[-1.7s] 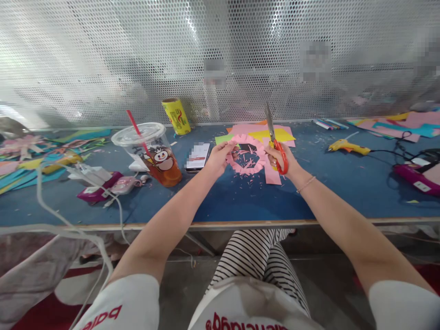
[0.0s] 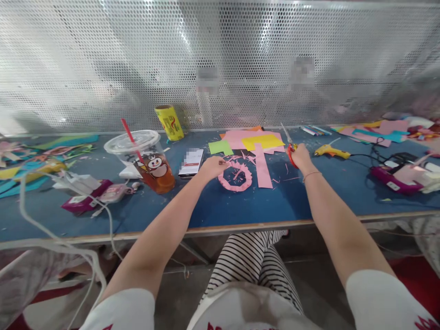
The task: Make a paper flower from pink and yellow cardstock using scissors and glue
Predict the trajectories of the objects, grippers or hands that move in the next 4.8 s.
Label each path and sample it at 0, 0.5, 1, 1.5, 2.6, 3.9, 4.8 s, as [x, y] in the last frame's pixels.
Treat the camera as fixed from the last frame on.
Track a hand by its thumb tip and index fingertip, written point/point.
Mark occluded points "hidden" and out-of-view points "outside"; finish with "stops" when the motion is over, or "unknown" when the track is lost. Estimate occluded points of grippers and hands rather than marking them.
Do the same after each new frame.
red and yellow scissors: [289, 145] [284, 135] [281, 136] [315, 104] [282, 135] hidden [252, 152]
yellow cardstock sheet: [263, 142] [263, 142] [261, 138] [280, 96] [240, 126] [192, 134] [204, 138]
left hand: [228, 166]/[225, 170] [230, 163]/[230, 164] [229, 161]/[230, 162] [225, 158]/[227, 158] [238, 156]/[241, 163] [217, 143]/[228, 149] [228, 148]/[237, 153]
right hand: [286, 150]/[294, 149] [280, 138]/[289, 137] [281, 142]/[287, 139] [302, 113]/[306, 106] [263, 144]/[270, 141] unknown

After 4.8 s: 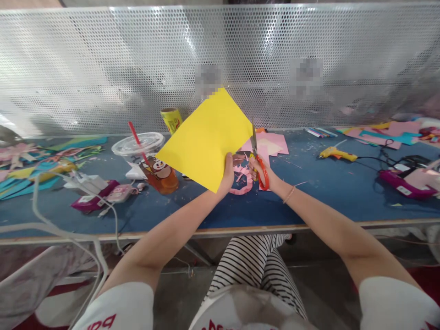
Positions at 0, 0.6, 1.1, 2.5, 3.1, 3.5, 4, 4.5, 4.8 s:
yellow cardstock sheet: [208, 139] [210, 143] [208, 140] hidden [218, 148] [221, 148] [215, 142] [210, 138] [210, 139]
left hand: [231, 150]/[240, 154] [239, 153]/[248, 155] [233, 153]/[245, 163] unknown
right hand: [248, 157]/[253, 162] [249, 157]/[252, 163] [248, 159]/[250, 165] [247, 161]/[237, 156] [249, 157]/[242, 162] [254, 153]/[249, 167] stops

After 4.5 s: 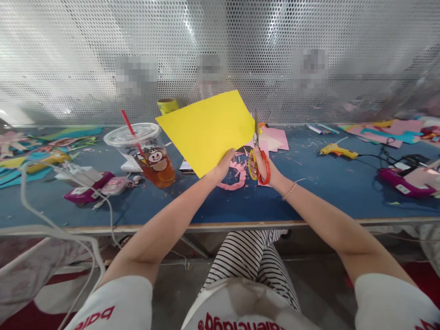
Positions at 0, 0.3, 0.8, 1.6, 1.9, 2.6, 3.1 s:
yellow cardstock sheet: [208, 131] [208, 132] [208, 130] [207, 126] [194, 135] [197, 133] [199, 123]

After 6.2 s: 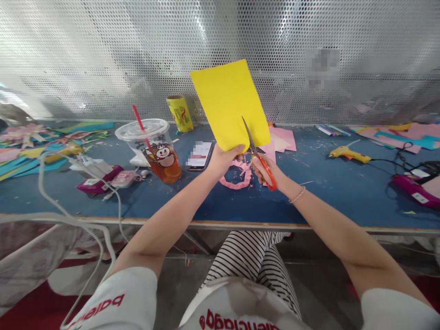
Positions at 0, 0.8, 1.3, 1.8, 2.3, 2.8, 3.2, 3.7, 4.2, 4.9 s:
yellow cardstock sheet: [231, 105] [239, 108] [245, 112] [242, 121] [240, 125] [253, 113] [252, 113] [264, 108] [279, 110] [277, 124]
left hand: [245, 147]/[240, 145] [246, 151]/[240, 149] [247, 154]/[241, 150] [241, 158]/[238, 159] [247, 154]/[247, 149] [241, 154]/[241, 152] [244, 154]/[245, 154] [244, 149]/[240, 151] [245, 145]/[239, 150] [238, 143]/[231, 147]

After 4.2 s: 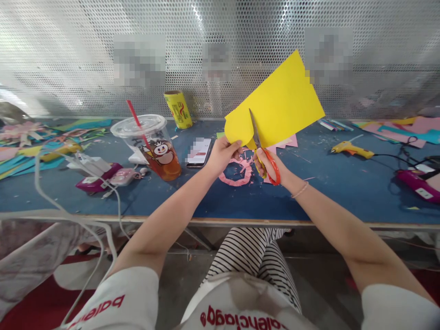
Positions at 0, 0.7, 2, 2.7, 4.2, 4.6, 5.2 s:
yellow cardstock sheet: [280, 104] [278, 118] [276, 137] [268, 145] [270, 152] stops
left hand: [245, 141]/[240, 146] [238, 139]/[231, 143] [241, 136]/[237, 141] [238, 132]/[236, 137] [246, 140]/[243, 145] [236, 132]/[235, 133] [237, 133]/[232, 135]

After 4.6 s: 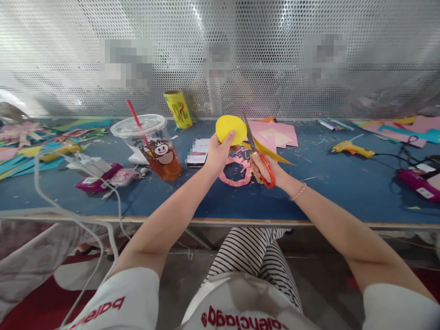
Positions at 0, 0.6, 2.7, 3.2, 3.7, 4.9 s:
pink fringed paper ring: [235, 171] [235, 171] [248, 157] [249, 158] [234, 172] [233, 177]
red and yellow scissors: [254, 147] [262, 142] [279, 159] stops
yellow cardstock sheet: [270, 152] [270, 152] [270, 152] [270, 152] [270, 152] [251, 151]
yellow paper circle: [231, 129] [230, 130] [248, 157] [257, 150] [310, 152] hidden
left hand: [236, 131]/[235, 133] [237, 133]/[233, 134] [239, 154]/[231, 151] [244, 152]/[238, 151] [233, 163]/[226, 164] [229, 157]/[231, 145]
right hand: [250, 150]/[252, 163] [256, 145]/[262, 155] [260, 158]/[256, 152] [267, 150]/[265, 149] [308, 146]/[307, 145] [276, 151]/[275, 136]

